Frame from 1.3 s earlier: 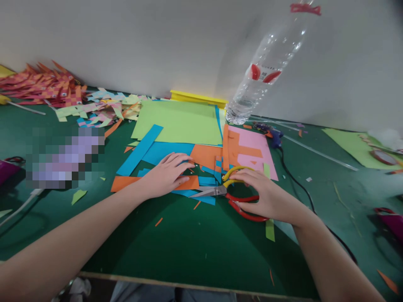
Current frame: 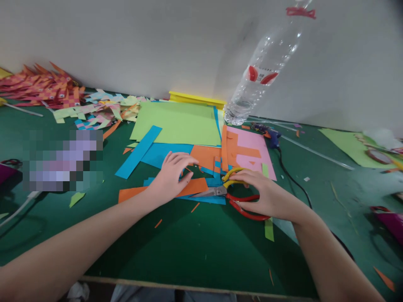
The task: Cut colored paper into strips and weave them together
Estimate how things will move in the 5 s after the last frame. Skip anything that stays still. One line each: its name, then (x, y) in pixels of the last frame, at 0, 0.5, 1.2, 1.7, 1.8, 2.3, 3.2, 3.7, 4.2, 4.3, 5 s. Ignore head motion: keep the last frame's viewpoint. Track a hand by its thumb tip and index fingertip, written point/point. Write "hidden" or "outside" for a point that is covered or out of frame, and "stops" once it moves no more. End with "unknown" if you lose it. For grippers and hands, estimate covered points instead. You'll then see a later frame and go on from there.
red and yellow handled scissors: (232, 192) (230, 191) (230, 192) (228, 193) (225, 194) (222, 197) (225, 195) (227, 194) (223, 196) (223, 196) (217, 197)
orange paper strip: (165, 191) (170, 192) (170, 193) (169, 193) (170, 193) (170, 193) (176, 191) (173, 192) (174, 195) stops
left hand: (190, 170)/(197, 164) (183, 179)/(203, 184) (183, 179)/(202, 185) (181, 179)/(200, 185) (181, 179)/(200, 185) (184, 181)/(201, 185) (190, 180)/(201, 180) (186, 186)/(196, 182) (189, 186)/(199, 186) (189, 186)/(199, 186) (185, 184)/(199, 186)
right hand: (238, 202)/(227, 182) (237, 201)/(227, 182) (236, 202)/(226, 183) (233, 203)/(223, 186) (232, 203)/(222, 186) (227, 206)/(218, 188) (231, 204)/(223, 186) (233, 202)/(225, 185) (229, 204)/(220, 186) (229, 204)/(219, 186) (222, 206)/(215, 187)

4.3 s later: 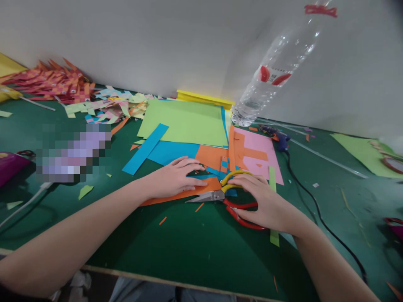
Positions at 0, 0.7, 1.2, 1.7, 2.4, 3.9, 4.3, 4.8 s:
red and yellow handled scissors: (229, 198) (223, 199) (220, 200) (217, 201) (215, 202) (222, 204) (224, 203) (224, 201)
orange paper strip: (180, 194) (180, 194) (181, 195) (181, 195) (182, 194) (188, 195) (188, 194) (191, 192)
right hand: (235, 206)/(226, 188) (228, 208)/(221, 189) (224, 211)/(218, 189) (221, 210)/(216, 191) (218, 212)/(213, 192) (227, 215)/(220, 194) (231, 213)/(222, 193) (229, 211)/(222, 190)

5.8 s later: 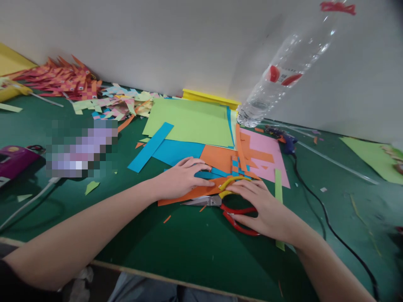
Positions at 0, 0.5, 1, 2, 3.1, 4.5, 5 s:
red and yellow handled scissors: (227, 202) (227, 204) (221, 206) (218, 208) (213, 208) (203, 212) (202, 213)
left hand: (199, 183)/(215, 185) (197, 182)/(214, 185) (197, 182)/(214, 185) (204, 180)/(214, 171) (194, 180)/(209, 182) stops
right hand: (231, 214)/(224, 192) (232, 214)/(226, 194) (224, 218)/(219, 196) (225, 218)/(218, 198) (219, 219)/(211, 197) (208, 224)/(204, 203) (208, 224)/(203, 204)

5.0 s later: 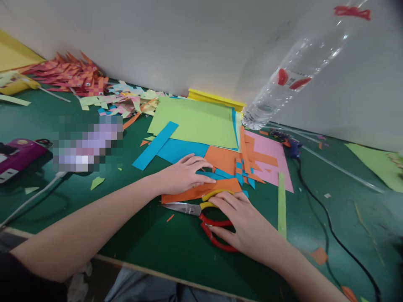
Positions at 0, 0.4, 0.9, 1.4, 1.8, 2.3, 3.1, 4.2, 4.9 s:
red and yellow handled scissors: (206, 214) (206, 214) (206, 214) (209, 217) (257, 179) (260, 172) (258, 173) (265, 176) (265, 176)
orange paper strip: (201, 191) (202, 191) (201, 191) (202, 190) (202, 190) (205, 189) (203, 186) (206, 182) (206, 180)
left hand: (200, 181)/(214, 184) (200, 181)/(213, 184) (202, 182)/(214, 183) (202, 177)/(212, 174) (192, 158)/(199, 154) (208, 192)/(208, 182) (205, 192)/(206, 184) (203, 179)/(197, 185) (204, 180)/(197, 181)
right hand: (212, 225)/(207, 204) (212, 225)/(207, 205) (211, 225)/(206, 205) (217, 228)/(210, 209) (259, 188)/(258, 175) (260, 178)/(262, 168) (259, 185)/(255, 168) (214, 190)/(210, 186) (214, 189)/(210, 187)

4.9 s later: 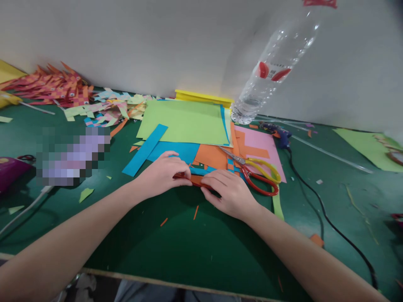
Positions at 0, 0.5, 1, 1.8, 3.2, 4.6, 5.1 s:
orange paper strip: (195, 180) (192, 170) (191, 170) (190, 168) (189, 165) (183, 171) (183, 171)
left hand: (193, 180)/(187, 181) (188, 168)/(189, 168) (191, 177)/(194, 165) (185, 165)/(192, 160) (181, 163)/(191, 156) (190, 170)/(195, 172) (191, 171)/(195, 173)
right hand: (203, 187)/(200, 186) (210, 175)/(204, 171) (211, 173)/(206, 171) (213, 170)/(213, 165) (211, 172)/(210, 174) (207, 176)/(207, 175) (207, 176)/(207, 178)

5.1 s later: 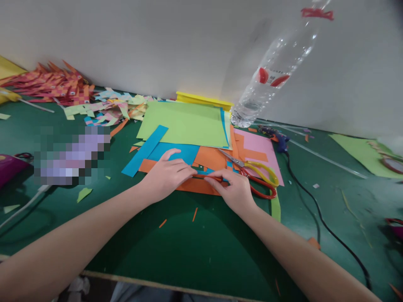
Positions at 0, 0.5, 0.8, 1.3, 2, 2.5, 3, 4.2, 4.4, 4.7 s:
orange paper strip: (183, 173) (183, 173) (185, 176) (181, 176) (181, 176) (186, 174) (201, 168) (221, 164) (231, 170) (243, 181)
left hand: (191, 173)/(195, 174) (192, 173)/(194, 175) (197, 179)/(196, 176) (196, 175)/(192, 179) (196, 175)/(191, 179) (195, 173)/(193, 175) (192, 170)/(189, 171) (193, 169)/(190, 175) (199, 176)/(197, 180) (201, 180)/(197, 180)
right hand: (207, 178)/(207, 180) (207, 178)/(208, 182) (205, 180)/(207, 184) (204, 181)/(205, 182) (206, 180)/(206, 183) (211, 174)/(212, 179) (224, 163)/(224, 169) (234, 164)/(234, 165) (209, 182)/(213, 177) (208, 180)/(209, 182)

